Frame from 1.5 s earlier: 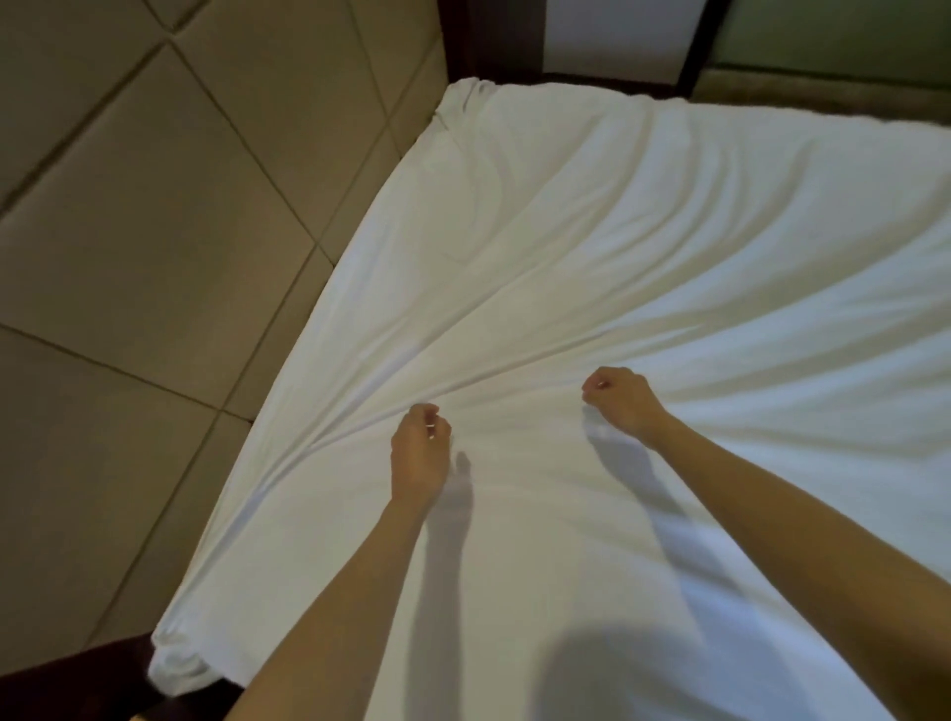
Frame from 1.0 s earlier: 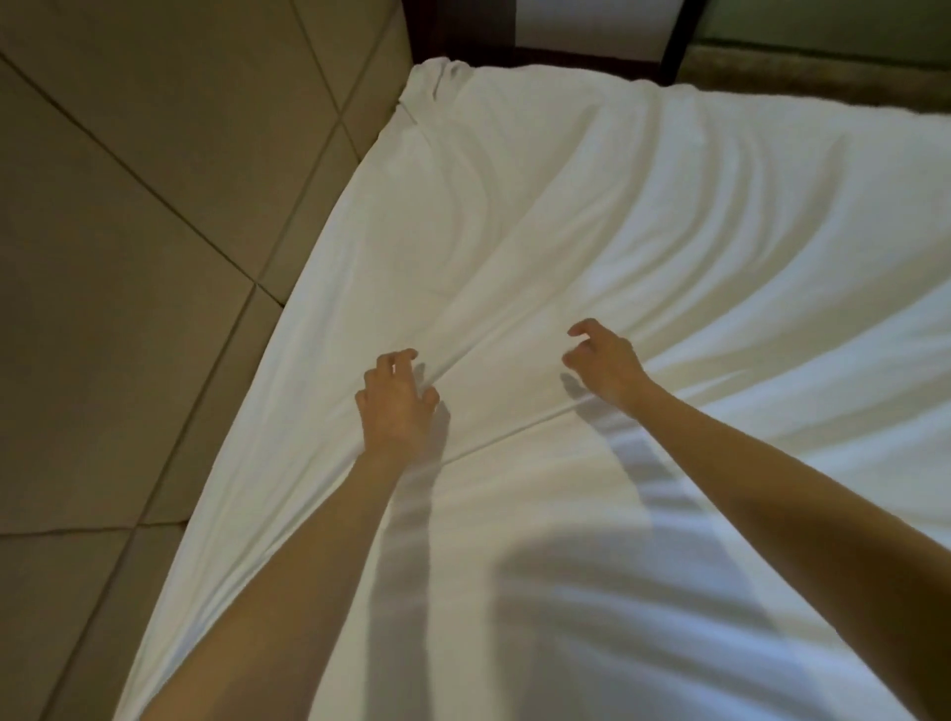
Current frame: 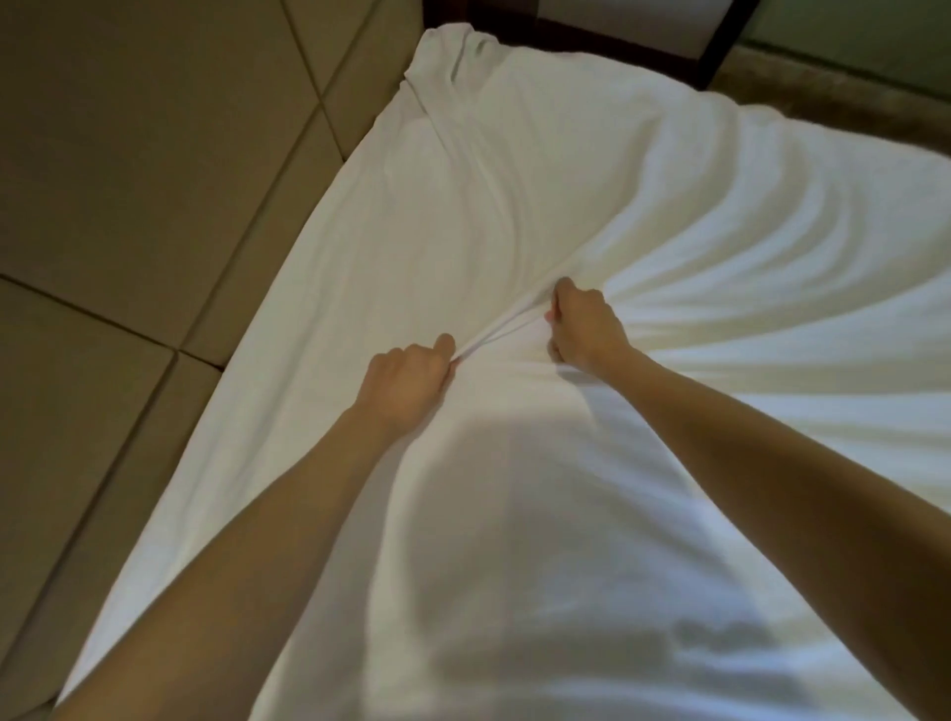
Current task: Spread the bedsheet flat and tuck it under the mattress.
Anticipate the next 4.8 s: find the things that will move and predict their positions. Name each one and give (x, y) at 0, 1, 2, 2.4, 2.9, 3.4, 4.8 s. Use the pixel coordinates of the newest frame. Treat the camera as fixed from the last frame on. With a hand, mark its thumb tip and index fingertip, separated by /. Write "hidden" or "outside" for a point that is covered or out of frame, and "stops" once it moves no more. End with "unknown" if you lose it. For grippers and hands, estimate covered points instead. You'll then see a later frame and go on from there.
white bedsheet: (580, 424) (508, 414) (463, 366) (486, 357) (585, 310) (640, 297) (645, 266)
left hand: (456, 353)/(438, 344) (409, 370)/(391, 362) (236, 363)/(253, 364) (289, 323)/(294, 305) (415, 214)/(414, 205) (618, 168)/(605, 128) (600, 94)/(585, 92)
right hand: (560, 320)/(561, 309) (425, 294)/(456, 299) (340, 173)/(336, 187) (367, 236)/(366, 248) (536, 180)/(531, 156) (746, 183)/(782, 131) (723, 119)/(726, 121)

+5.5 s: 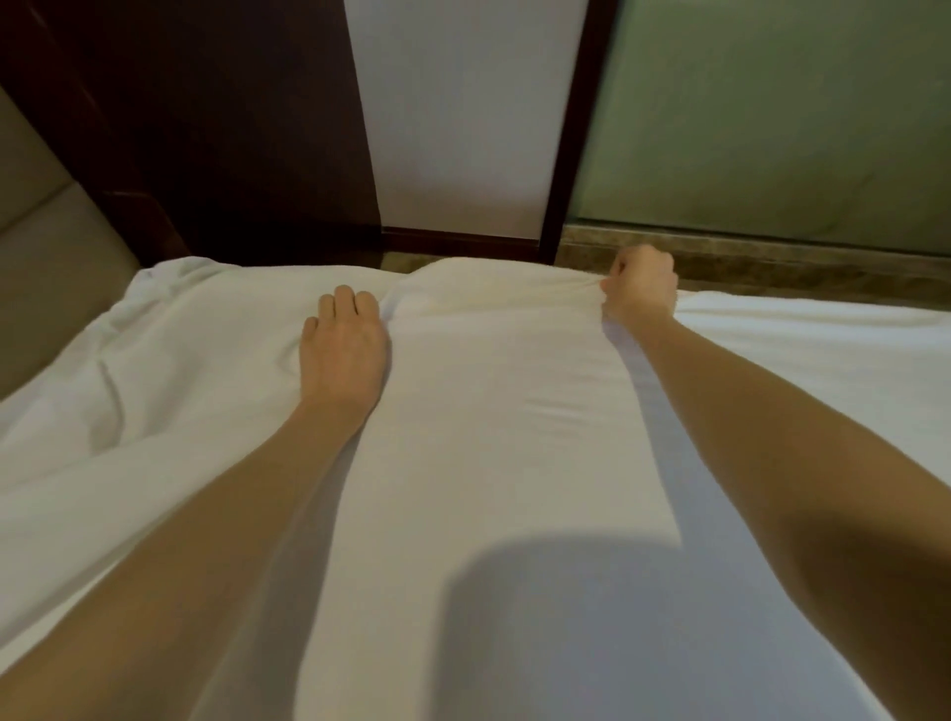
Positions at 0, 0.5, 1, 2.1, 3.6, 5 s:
white bedsheet: (498, 491) (500, 469) (432, 472) (328, 459) (281, 462) (313, 473)
left hand: (364, 325)/(359, 319) (369, 332)/(368, 319) (301, 340)/(294, 310) (107, 222)/(121, 206) (62, 198)/(51, 220) (168, 331)/(160, 300)
right hand: (625, 274)/(616, 279) (580, 298)/(577, 306) (450, 262)/(450, 239) (260, 298)/(278, 295) (261, 313)/(253, 274) (271, 303)/(283, 271)

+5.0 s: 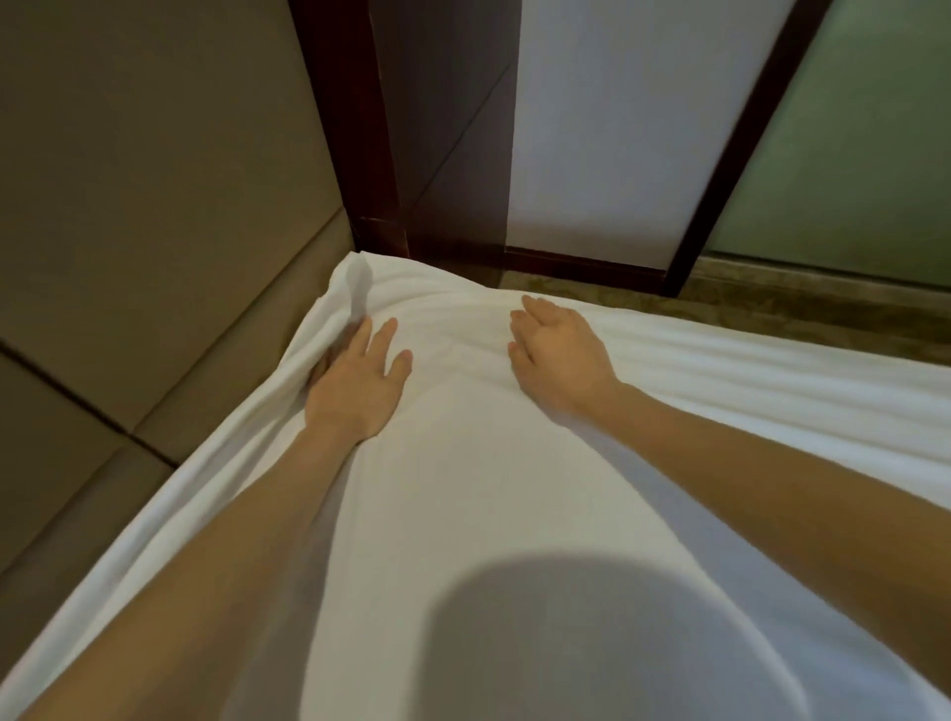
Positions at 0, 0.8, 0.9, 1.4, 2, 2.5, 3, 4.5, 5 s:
white bedsheet: (528, 505) (664, 554) (669, 574) (696, 573) (693, 551) (698, 542) (645, 567) outside hidden
left hand: (405, 351)/(390, 319) (554, 436)/(537, 381) (557, 437)/(538, 381) (621, 425)/(602, 372) (620, 429)/(602, 376) (627, 430)/(621, 380) (580, 443)/(558, 390) outside unknown
right hand: (512, 336)/(515, 304) (660, 376)/(647, 332) (721, 451)/(685, 403) (801, 363)/(791, 342) (924, 343)/(929, 341) (877, 350)/(866, 335) (656, 362)/(652, 332) outside unknown

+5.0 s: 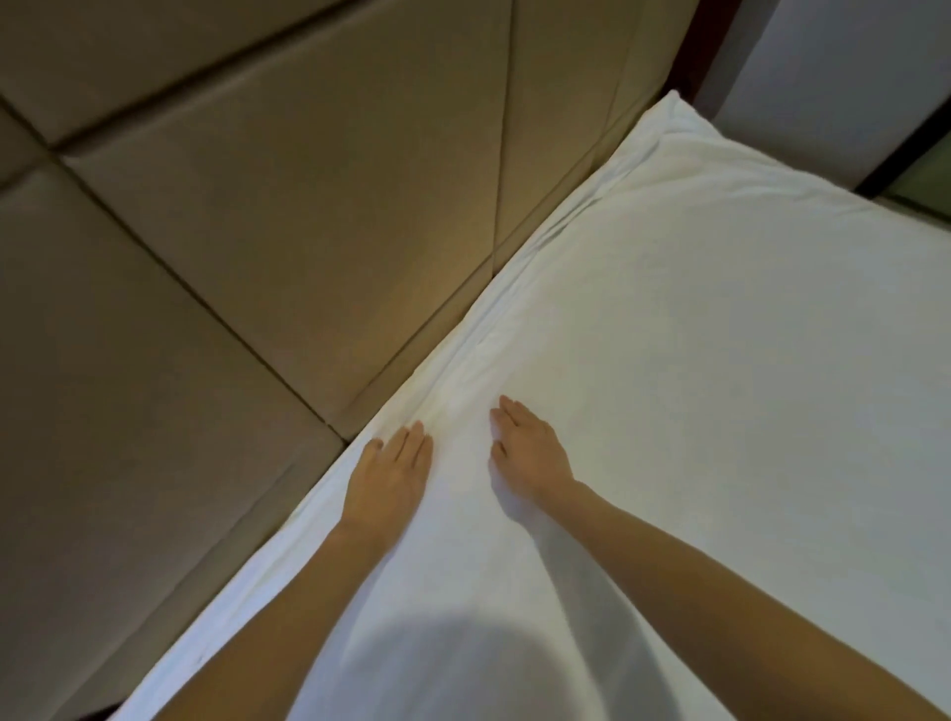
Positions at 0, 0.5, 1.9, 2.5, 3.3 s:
white bedsheet: (669, 431) (610, 483) (469, 578) (493, 531) (443, 550)
left hand: (380, 504)/(403, 454) (255, 638)/(262, 570) outside/(165, 713) (203, 674)/(201, 652) outside/(175, 687)
right hand: (501, 434)/(494, 399) (382, 536)/(352, 501) (216, 702)/(182, 649) (242, 642)/(235, 598) (200, 691)/(230, 623)

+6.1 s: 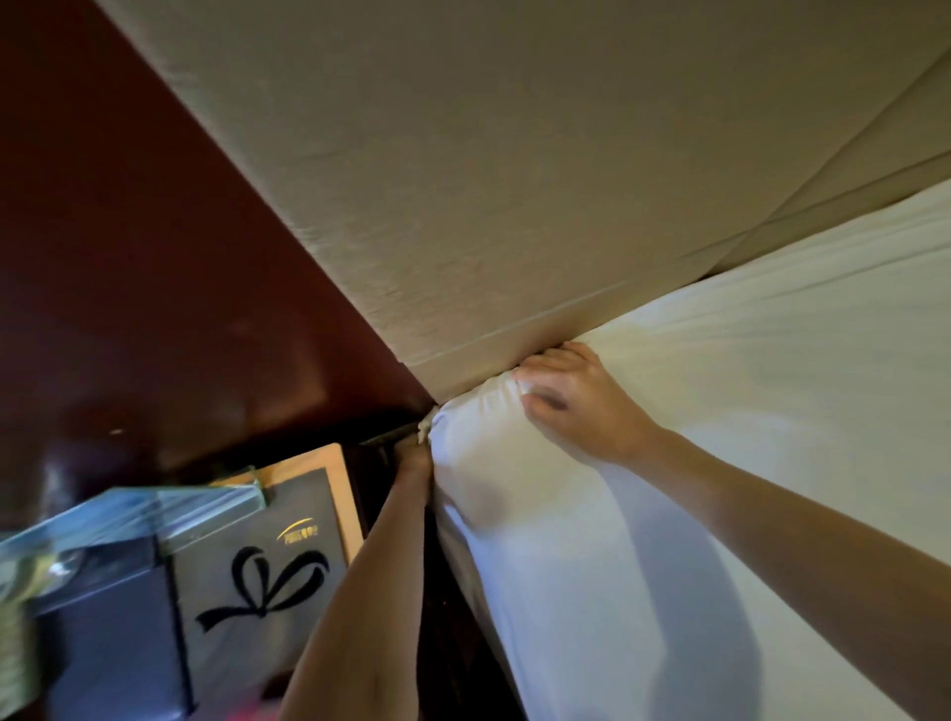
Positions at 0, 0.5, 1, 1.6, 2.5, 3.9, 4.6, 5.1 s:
white bedsheet: (743, 446) (873, 450) outside (939, 398) outside outside outside outside
right hand: (532, 395)/(533, 401) (674, 385)/(653, 349) (696, 379)/(691, 321) (678, 328)/(664, 299) (806, 318)/(762, 289) (849, 252)/(832, 232) (847, 258)/(822, 239) (873, 256)/(862, 220)

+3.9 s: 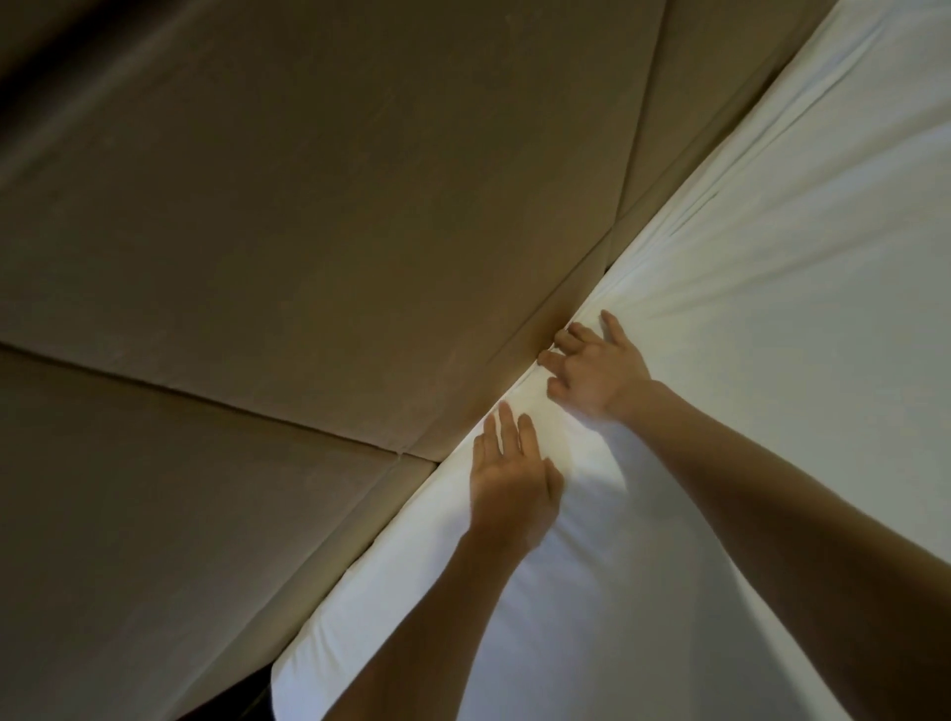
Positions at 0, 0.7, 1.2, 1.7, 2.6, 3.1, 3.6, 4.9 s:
white bedsheet: (750, 394) (760, 391) (770, 421) (856, 454) (933, 314) (860, 262) (840, 262) (871, 248)
left hand: (545, 449)/(521, 440) (555, 413)/(515, 393) (493, 467)/(483, 434) (508, 538)/(516, 514) (651, 342)/(642, 297) (652, 337)/(646, 302) (669, 292)/(630, 273) (655, 323)/(657, 292)
right hand: (545, 375)/(538, 349) (551, 375)/(537, 354) (562, 372)/(551, 334) (659, 450)/(653, 399) (743, 268)/(727, 244) (709, 202)/(698, 209) (688, 230)/(678, 219) (689, 214)/(683, 218)

